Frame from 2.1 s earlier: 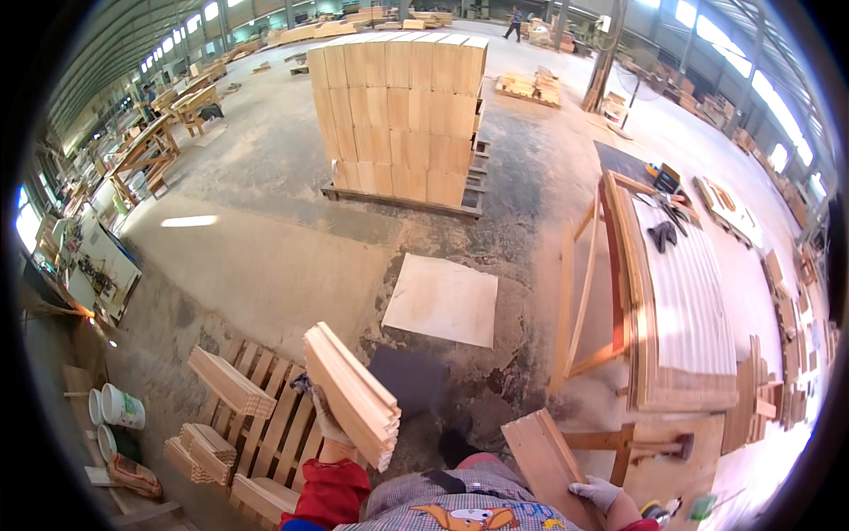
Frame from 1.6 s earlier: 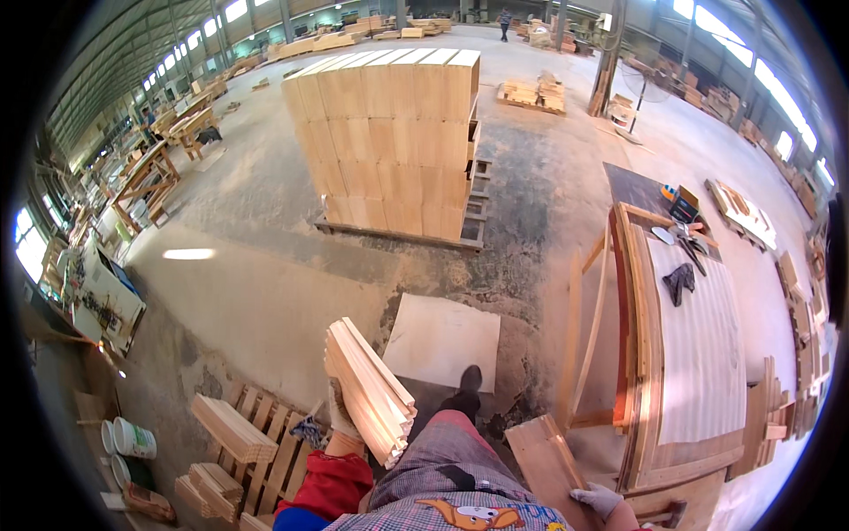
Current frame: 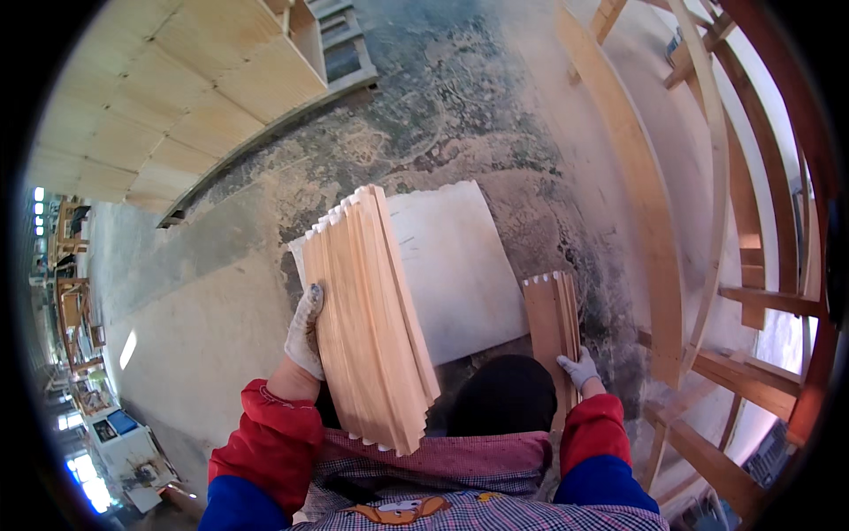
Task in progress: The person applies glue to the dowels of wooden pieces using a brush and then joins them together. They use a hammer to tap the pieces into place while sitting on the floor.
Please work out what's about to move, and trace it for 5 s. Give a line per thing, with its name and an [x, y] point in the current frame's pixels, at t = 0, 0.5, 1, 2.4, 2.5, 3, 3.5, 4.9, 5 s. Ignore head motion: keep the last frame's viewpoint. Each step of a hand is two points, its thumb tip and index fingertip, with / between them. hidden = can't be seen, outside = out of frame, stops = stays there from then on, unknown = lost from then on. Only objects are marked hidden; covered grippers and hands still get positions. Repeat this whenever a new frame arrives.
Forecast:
stack of short dovetailed boards: [370, 321] [337, 427] [299, 473] [259, 333] [276, 351] [287, 349] stops
stack of long dovetailed boards: [554, 342] [555, 319] stops
short dovetailed board: hidden hidden hidden [363, 284] [363, 284] [363, 284] [390, 284] [412, 291] [412, 291]
long dovetailed board: hidden hidden hidden hidden hidden hidden hidden [542, 310] [537, 287]
left hand: [312, 285]/[347, 273] [331, 291]/[358, 264] [347, 298]/[376, 270] [255, 337]/[273, 332] [273, 357]/[288, 352] [362, 320]/[352, 314] [385, 317]/[381, 270] [407, 353]/[409, 332] [424, 352]/[415, 319]
right hand: [557, 360]/[572, 347] [512, 338]/[507, 308] [489, 322]/[486, 295] [592, 308]/[568, 289] [593, 299]/[573, 286] [544, 322]/[534, 308] [525, 347]/[515, 333] [532, 360]/[567, 335] [532, 351]/[569, 317]

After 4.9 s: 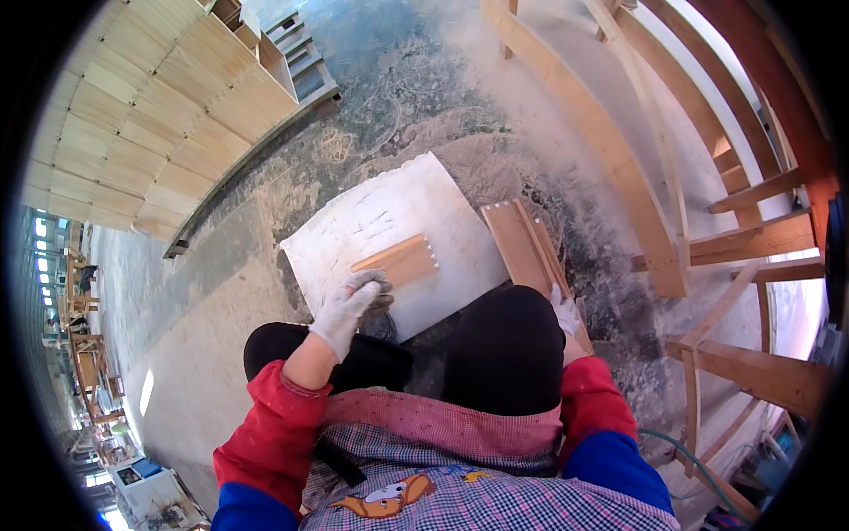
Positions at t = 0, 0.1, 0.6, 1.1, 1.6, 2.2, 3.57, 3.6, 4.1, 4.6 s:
long dovetailed board: [525, 263] [509, 234] [250, 220] [292, 272] [304, 267] [303, 262] [309, 252] [307, 252] [305, 259] [308, 269]
red-headed mallet with wooden handle: hidden hidden hidden hidden hidden hidden hidden hidden [771, 209] [254, 270]
left hand: [375, 284]/[380, 274] [389, 280]/[384, 263] [239, 232]/[260, 214] [306, 281]/[298, 279] [316, 276]/[311, 277] [313, 268]/[303, 257] [285, 247]/[264, 236] [285, 247]/[265, 235] [304, 258]/[280, 250] [314, 266]/[298, 252]
right hand: [529, 315]/[559, 283] [521, 298]/[551, 259] [385, 266]/[358, 179] [406, 262]/[411, 233] [412, 258]/[419, 232] [410, 221]/[410, 192] unknown

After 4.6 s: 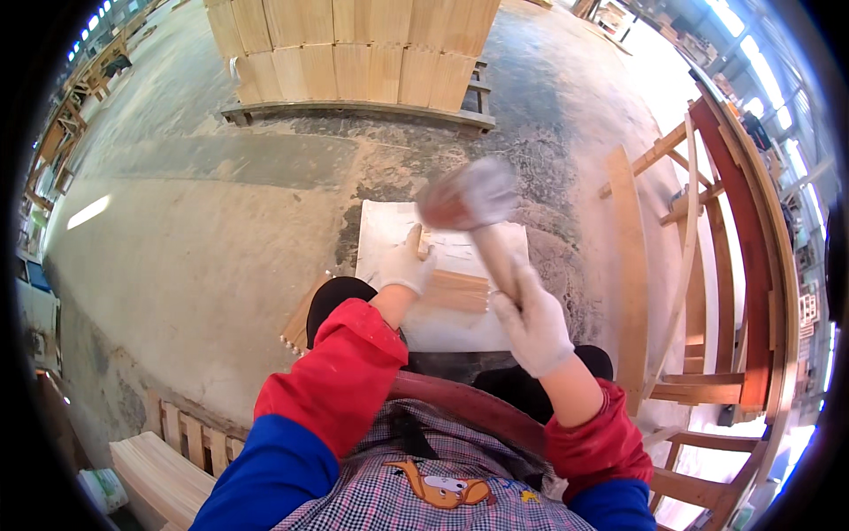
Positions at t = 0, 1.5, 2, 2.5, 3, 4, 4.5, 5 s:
long dovetailed board: [421, 248] [439, 234] [431, 229] [425, 241] [432, 240] [406, 229] [400, 230] [384, 231]
red-headed mallet with wooden handle: [488, 236] [496, 205] [502, 240] [488, 226] [487, 179] [786, 400] hidden hidden
left hand: [431, 251]/[418, 228] [443, 252]/[430, 226] [438, 249]/[426, 228] [434, 249]/[424, 231] [427, 244]/[416, 232] [383, 246]/[365, 207] [381, 239]/[368, 215] [377, 234]/[364, 227]
right hand: [500, 296]/[511, 259] [506, 257]/[517, 226] [519, 286]/[527, 258] [512, 277]/[521, 246] [498, 239]/[510, 212] [786, 410]/[786, 397] [507, 390]/[537, 384] [509, 384]/[538, 374]

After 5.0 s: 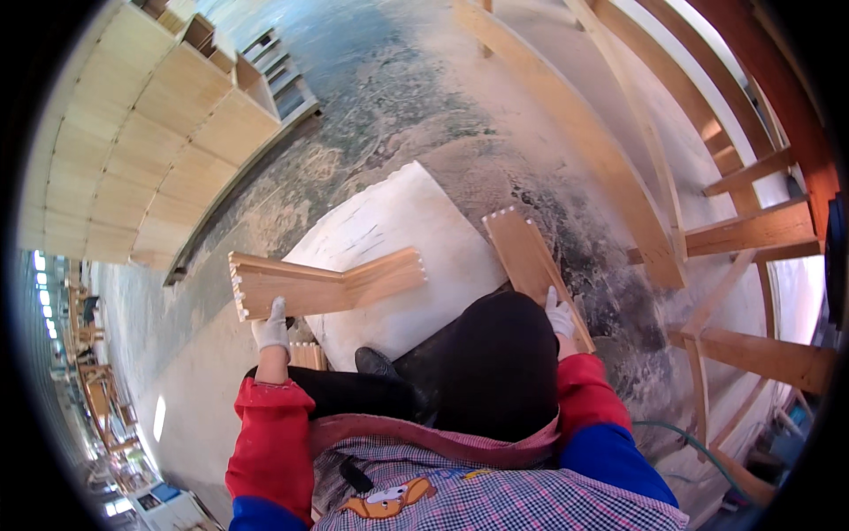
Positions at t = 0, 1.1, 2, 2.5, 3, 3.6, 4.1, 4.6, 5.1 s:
long dovetailed board: [285, 288] [269, 312] stops
long dovetailed board: [535, 275] [429, 234] [399, 250] [405, 246] [399, 251] [354, 263] [359, 248] [360, 251] [362, 256]
red-headed mallet with wooden handle: hidden hidden hidden hidden hidden hidden hidden [689, 142] [320, 289]
left hand: [279, 297]/[273, 296] [278, 337]/[241, 327] [311, 332]/[293, 314] [313, 330]/[296, 310] [317, 327]/[298, 306] [378, 267]/[335, 235] [375, 257]/[338, 225] [374, 256]/[339, 228] [375, 256]/[344, 230]
right hand: [525, 320]/[554, 287] [426, 252]/[435, 244] [395, 271]/[407, 263] [402, 266]/[409, 256] [393, 275]/[405, 262] [378, 270]/[379, 256] unknown

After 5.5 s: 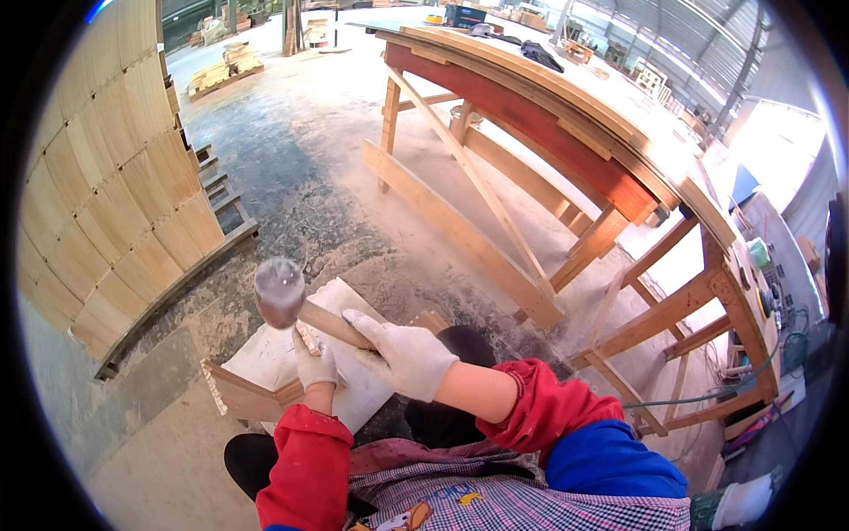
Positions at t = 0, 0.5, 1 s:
long dovetailed board: [310, 344] [325, 330] [329, 330]
red-headed mallet with wooden handle: [316, 316] [330, 280] [333, 305]
left hand: [320, 344]/[293, 325] [337, 339]/[306, 318] [336, 336]/[308, 318]
right hand: [363, 354]/[355, 313] [362, 326]/[353, 285] [376, 335]/[366, 299]

